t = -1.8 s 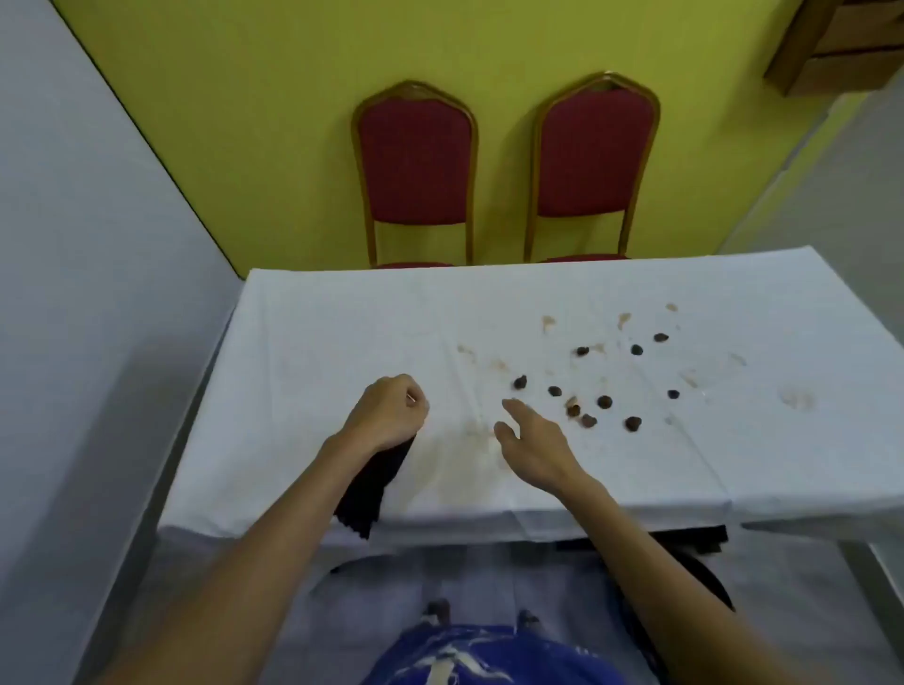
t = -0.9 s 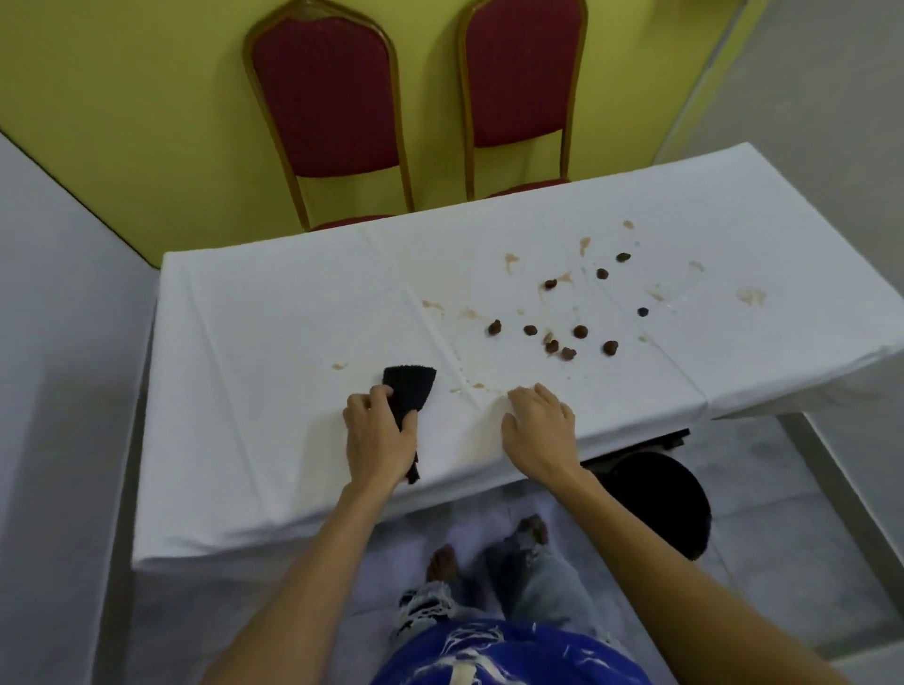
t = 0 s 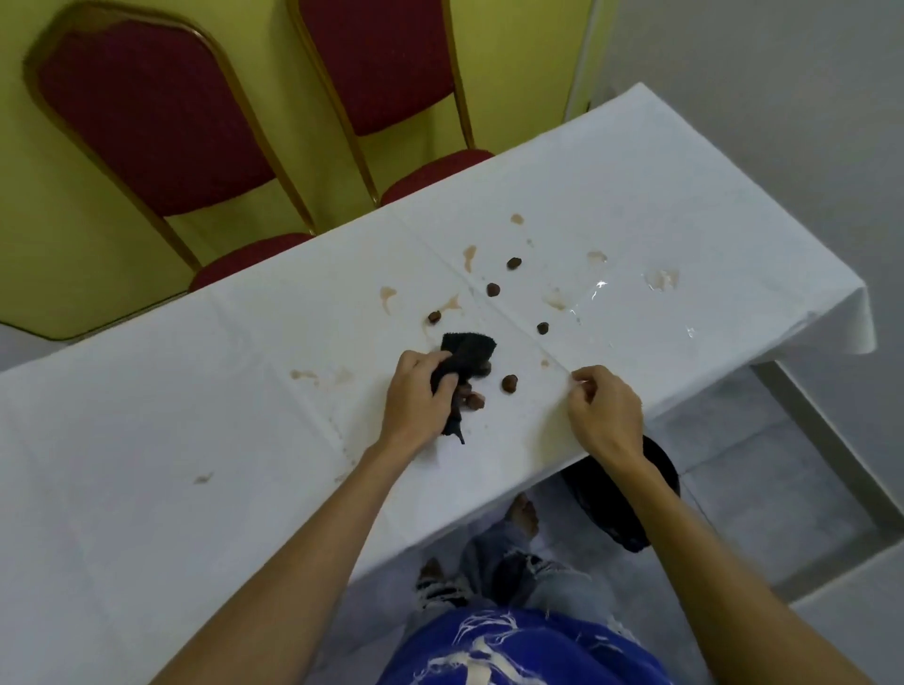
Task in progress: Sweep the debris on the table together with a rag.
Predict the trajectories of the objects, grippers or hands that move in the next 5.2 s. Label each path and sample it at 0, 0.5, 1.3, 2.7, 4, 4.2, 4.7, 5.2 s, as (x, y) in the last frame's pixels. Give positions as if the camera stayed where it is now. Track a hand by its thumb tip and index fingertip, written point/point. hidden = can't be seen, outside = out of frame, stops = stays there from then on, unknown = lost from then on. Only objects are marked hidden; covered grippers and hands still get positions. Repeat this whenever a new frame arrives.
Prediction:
black rag: (460, 363) (446, 324) (469, 300) (547, 324) (430, 396) (470, 389) (520, 347) (500, 351)
brown debris pieces: (483, 384) (487, 371) (488, 368) (480, 388) (488, 391) (500, 391) (501, 398) (497, 409)
left hand: (447, 371)/(446, 351) (437, 330)/(435, 313) (449, 311)/(451, 291) (518, 318)/(534, 311) (428, 405)/(420, 384) (470, 403)/(463, 381) (495, 351)/(513, 337) (477, 351)/(497, 341)
right hand: (581, 387)/(574, 377) (574, 380)/(576, 379) (567, 380)/(571, 379) (563, 408)/(573, 389) (554, 404)/(571, 383) (551, 409)/(570, 380) stops

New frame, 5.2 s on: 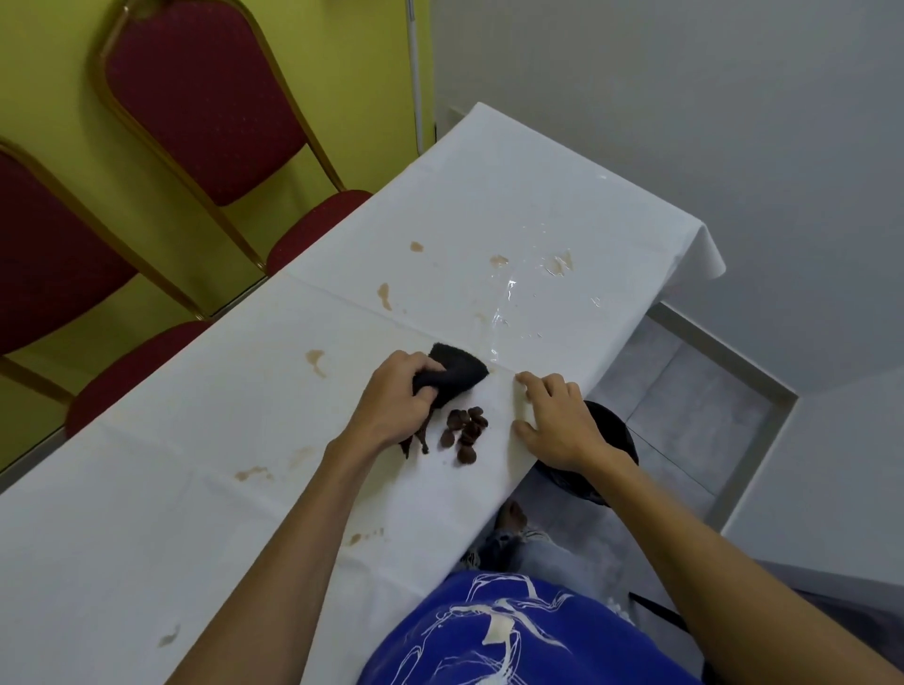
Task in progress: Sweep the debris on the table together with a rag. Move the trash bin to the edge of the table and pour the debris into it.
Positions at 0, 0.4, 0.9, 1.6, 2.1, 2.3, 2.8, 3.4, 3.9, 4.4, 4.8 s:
black rag: (446, 376) (389, 393) (331, 396) (375, 430) (377, 454) stops
trash bin with black liner: (600, 449) (600, 449) (600, 449) (600, 449) (600, 449) (600, 449) (600, 449) (600, 449) (587, 450) (633, 457) (685, 491)
left hand: (428, 385)/(442, 368) (386, 414)/(383, 390) (336, 430)/(326, 398) (422, 468)/(401, 442) (545, 473)/(538, 445) (612, 469)/(605, 443) (636, 481)/(633, 462) (582, 476)/(581, 466) (551, 465)/(547, 441) (579, 480)/(575, 451) (599, 541)/(595, 484)
right hand: (516, 417)/(521, 372) (516, 414)/(518, 380) (512, 434)/(511, 388) (525, 444)/(519, 392) (574, 461)/(556, 414) (626, 462)/(615, 416) (690, 494)/(697, 466) (639, 483)/(646, 467) (618, 473)/(620, 453) (684, 492)/(672, 457) (767, 541)/(742, 484)

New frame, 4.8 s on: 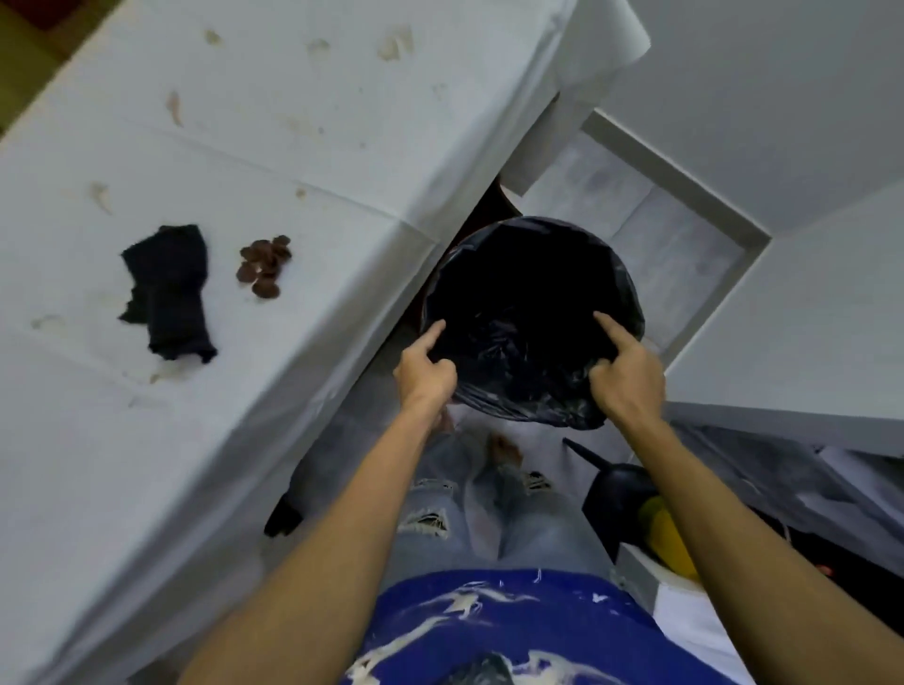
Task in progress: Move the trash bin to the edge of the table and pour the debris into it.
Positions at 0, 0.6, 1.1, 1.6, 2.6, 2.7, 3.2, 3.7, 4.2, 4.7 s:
black rag: (169, 290) (169, 290) (169, 290) (169, 290) (155, 258) (153, 231) (245, 232) (333, 261) (351, 295) (195, 269)
trash bin with black liner: (533, 321) (466, 361) (426, 370) (420, 364) (419, 364) (421, 363) (421, 357) (425, 357) (428, 359) (412, 368)
left hand: (430, 376)/(438, 321) (369, 426)/(373, 370) (343, 445)/(346, 391) (314, 398)/(321, 371) (143, 294)/(125, 269) (134, 265)/(129, 242) (223, 277)/(252, 266) (281, 288)/(304, 267) (321, 331)/(338, 306) (171, 301)/(174, 277)
right hand: (613, 366)/(600, 310) (544, 424)/(530, 368) (500, 408)/(504, 352) (495, 404)/(502, 346) (479, 402)/(496, 343) (482, 398)/(499, 340) (493, 393)/(511, 322) (504, 387)/(519, 318) (500, 389)/(517, 321) (479, 408)/(501, 345)

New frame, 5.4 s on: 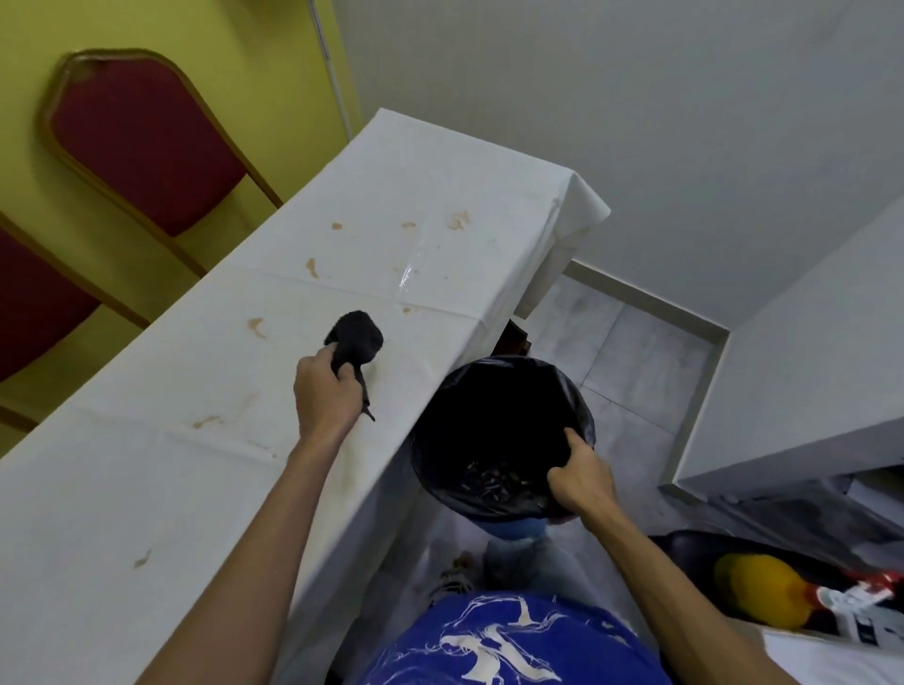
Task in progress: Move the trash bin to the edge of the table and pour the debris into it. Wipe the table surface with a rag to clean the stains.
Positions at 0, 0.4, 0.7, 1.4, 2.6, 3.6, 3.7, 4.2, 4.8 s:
black rag: (355, 343) (363, 380) stops
trash bin with black liner: (503, 441) (511, 444) (552, 443) (620, 350) (573, 372) (559, 354) stops
left hand: (341, 369)/(350, 356) (400, 422)/(413, 396) (473, 459)/(461, 428) (558, 383)/(546, 334) (537, 389)/(529, 363) (569, 341)/(553, 311) (580, 324)/(565, 294) (577, 291)/(555, 261) (374, 327)/(338, 317)
right hand: (559, 473)/(569, 422) (577, 480)/(583, 425) (619, 487)/(623, 433) (680, 393)/(684, 351) (601, 396)/(605, 376) (601, 339)/(613, 330) (605, 320)/(619, 310) (621, 282)/(614, 273) (465, 311)/(450, 314)

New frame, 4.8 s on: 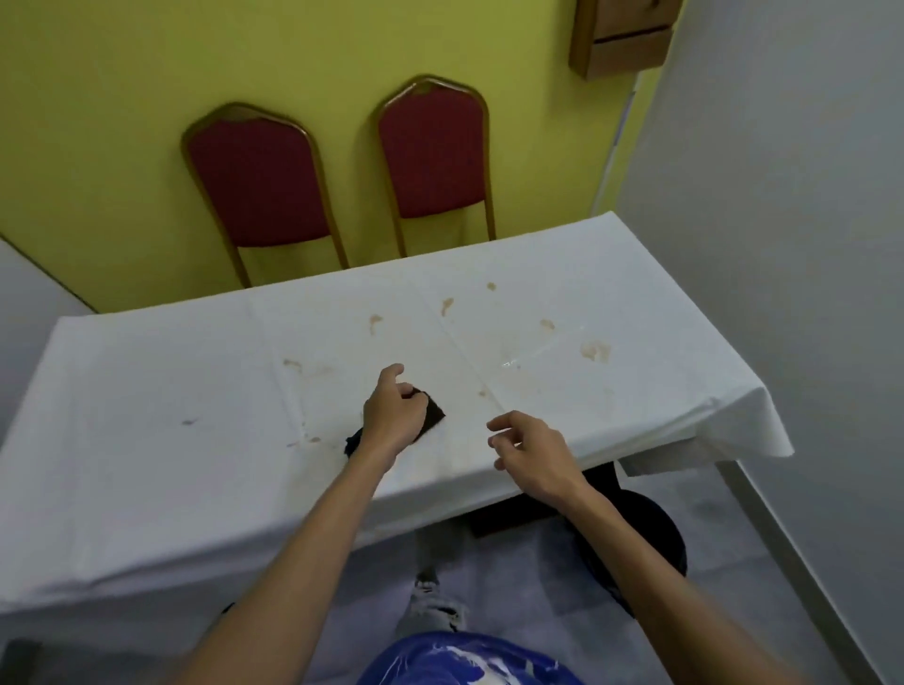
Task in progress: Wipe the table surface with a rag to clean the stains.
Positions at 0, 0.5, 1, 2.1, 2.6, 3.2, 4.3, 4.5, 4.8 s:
black rag: (418, 417) (394, 430) (422, 414) (469, 380) (576, 364) (534, 381) (522, 377) (577, 359) (647, 328)
left hand: (417, 393)/(402, 364) (403, 428)/(386, 420) (418, 388)/(419, 397) (454, 391)/(428, 376) (448, 395)/(426, 376) (471, 385)/(452, 366) stops
right hand: (499, 439)/(488, 430) (419, 441)/(427, 433) (431, 400)/(433, 405) (484, 402)/(481, 375) (598, 353)/(590, 333) (548, 400)/(531, 382) (531, 377)/(526, 363) (588, 342)/(587, 333) (662, 302)/(665, 297)

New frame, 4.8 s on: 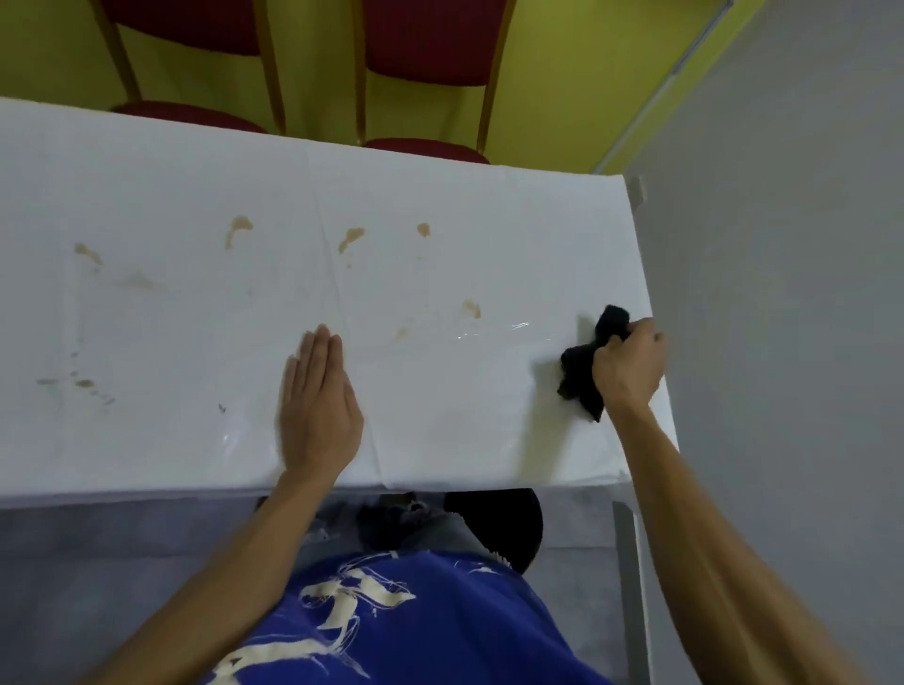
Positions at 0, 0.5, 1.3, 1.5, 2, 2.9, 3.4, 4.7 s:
black rag: (589, 364) (406, 354) (419, 311) (421, 315) (440, 301) (580, 266) (482, 286) (347, 276)
left hand: (337, 376)/(326, 340) (334, 375)/(324, 341) (331, 379)/(322, 342) (330, 378)/(321, 343) (332, 379)/(319, 337) (387, 335)/(369, 300) (389, 334)/(370, 301) (306, 332)/(293, 288)
right hand: (620, 342)/(627, 336) (416, 347)/(410, 333) (384, 327)/(401, 300) (442, 325)/(436, 299) (400, 320)/(420, 290) (568, 278)/(587, 258) (462, 311)/(492, 315) (315, 300)/(348, 300)

